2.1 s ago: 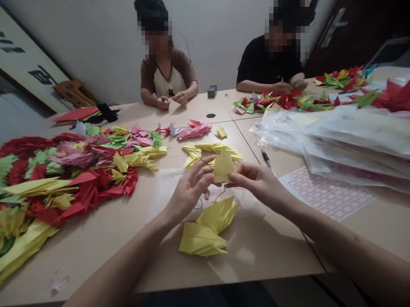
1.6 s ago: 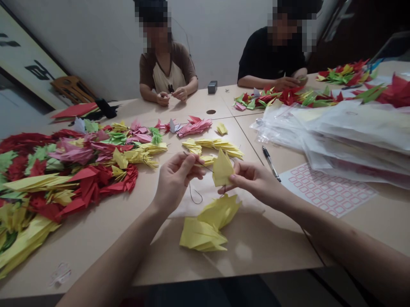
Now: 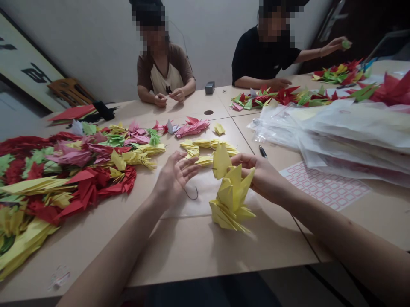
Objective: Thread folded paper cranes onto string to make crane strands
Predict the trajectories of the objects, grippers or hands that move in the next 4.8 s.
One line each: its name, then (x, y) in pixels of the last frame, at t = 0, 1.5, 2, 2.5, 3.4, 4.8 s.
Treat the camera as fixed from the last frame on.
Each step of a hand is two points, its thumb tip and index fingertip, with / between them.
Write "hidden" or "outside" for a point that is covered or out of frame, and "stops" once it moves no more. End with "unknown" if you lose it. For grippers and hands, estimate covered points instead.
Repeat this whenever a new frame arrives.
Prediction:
yellow paper crane strand: (232, 198) (225, 189) (212, 164) (210, 158) (203, 159) (210, 162)
left hand: (182, 149)/(189, 153) (211, 173)/(209, 176) (193, 156)/(188, 162) (195, 163)/(196, 165) (195, 160)/(190, 157) (191, 156)/(194, 154)
right hand: (225, 170)/(229, 169) (224, 180)/(214, 172) (240, 159)/(219, 153) (227, 173)/(224, 161) (234, 157)/(237, 163) (237, 150)/(239, 157)

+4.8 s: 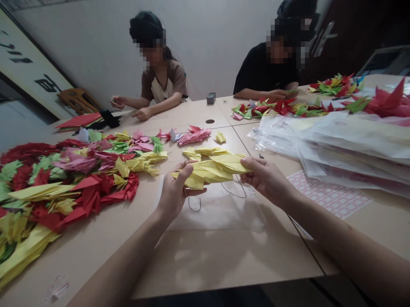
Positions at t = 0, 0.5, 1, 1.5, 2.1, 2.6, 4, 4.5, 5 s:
yellow paper crane strand: (213, 171) (213, 171) (211, 168) (211, 165) (211, 166) (209, 166) (206, 196) (207, 195) (210, 194)
left hand: (195, 164)/(197, 162) (202, 170)/(194, 161) (196, 170)/(188, 165) (194, 168)/(187, 163) (186, 162)/(190, 161) (176, 160)/(188, 163) (210, 184)/(211, 188) (210, 183)/(209, 191) (216, 186)/(213, 171)
right hand: (239, 159)/(240, 165) (240, 159)/(242, 166) (244, 157)/(241, 161) (246, 157)/(245, 156) (245, 157)/(248, 154) (244, 157)/(249, 155) (236, 172)/(234, 170) (240, 169)/(233, 172) (230, 179)/(230, 162)

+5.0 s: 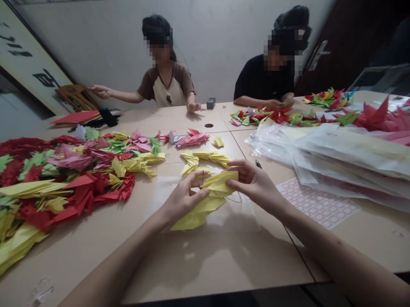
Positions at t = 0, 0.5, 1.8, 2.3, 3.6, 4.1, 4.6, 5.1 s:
yellow paper crane strand: (206, 198) (208, 199) (212, 195) (212, 195) (212, 192) (215, 181) (220, 174) (222, 175)
left hand: (212, 189)/(211, 175) (209, 191)/(210, 181) (206, 191)/(207, 187) (195, 215)/(203, 181) (196, 203)/(206, 179) (200, 191)/(202, 168) (194, 181)/(193, 167) (193, 177)/(189, 174)
right hand: (227, 183)/(227, 167) (228, 187)/(226, 182) (227, 189)/(224, 183) (228, 187)/(224, 183) (224, 203)/(214, 181) (225, 192)/(219, 175) (227, 186)/(219, 175) (227, 187)/(219, 170)

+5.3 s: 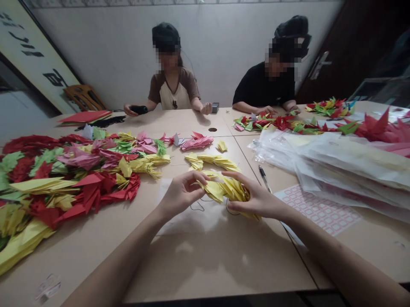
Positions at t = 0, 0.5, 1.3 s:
yellow paper crane strand: (229, 190) (227, 181) (230, 188)
left hand: (208, 190)/(204, 187) (213, 190)/(211, 188) (219, 202)/(214, 175)
right hand: (229, 205)/(220, 175) (230, 191)/(228, 177) (228, 197)/(227, 190)

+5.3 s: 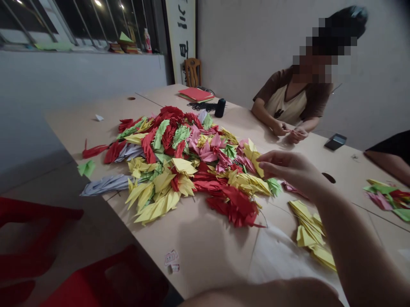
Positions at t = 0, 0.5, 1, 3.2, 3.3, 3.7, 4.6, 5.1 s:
yellow paper crane strand: (253, 158) (262, 157) stops
slim yellow paper crane strand: (312, 232) (312, 232) (312, 232) hidden hidden (312, 177) hidden hidden
red paper crane strand: (232, 203) (232, 203) (232, 203) outside outside outside hidden hidden
right hand: (258, 163)/(256, 165) (229, 197)/(228, 196) (273, 183)/(269, 189) outside outside outside outside unknown

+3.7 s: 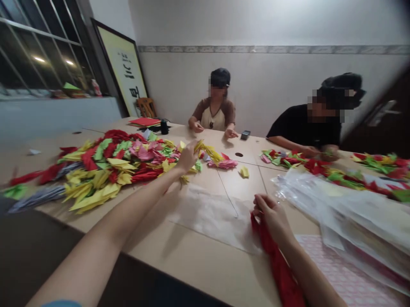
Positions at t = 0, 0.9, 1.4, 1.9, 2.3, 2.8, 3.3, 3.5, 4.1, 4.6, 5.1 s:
red paper crane strand: (279, 264) (285, 271) (282, 260) (243, 240) (223, 234) (227, 239) (230, 239) stops
left hand: (199, 148)/(203, 140) (267, 218)/(270, 213) (264, 235)/(267, 235) (250, 200)/(253, 202) (252, 201)/(254, 208) (254, 203)/(250, 204) (257, 214)/(256, 200) (257, 216)/(255, 194) (261, 227)/(264, 197) (260, 226)/(267, 204) (260, 227)/(268, 208)
right hand: (254, 195)/(255, 201) (268, 197)/(266, 199) (280, 196)/(278, 197) (273, 177)/(276, 181) (302, 177)/(295, 186) (272, 188)/(268, 190) (265, 192)/(270, 191) (268, 191)/(270, 192) (262, 193)/(260, 195) (265, 189)/(250, 198) (266, 192)/(264, 188)

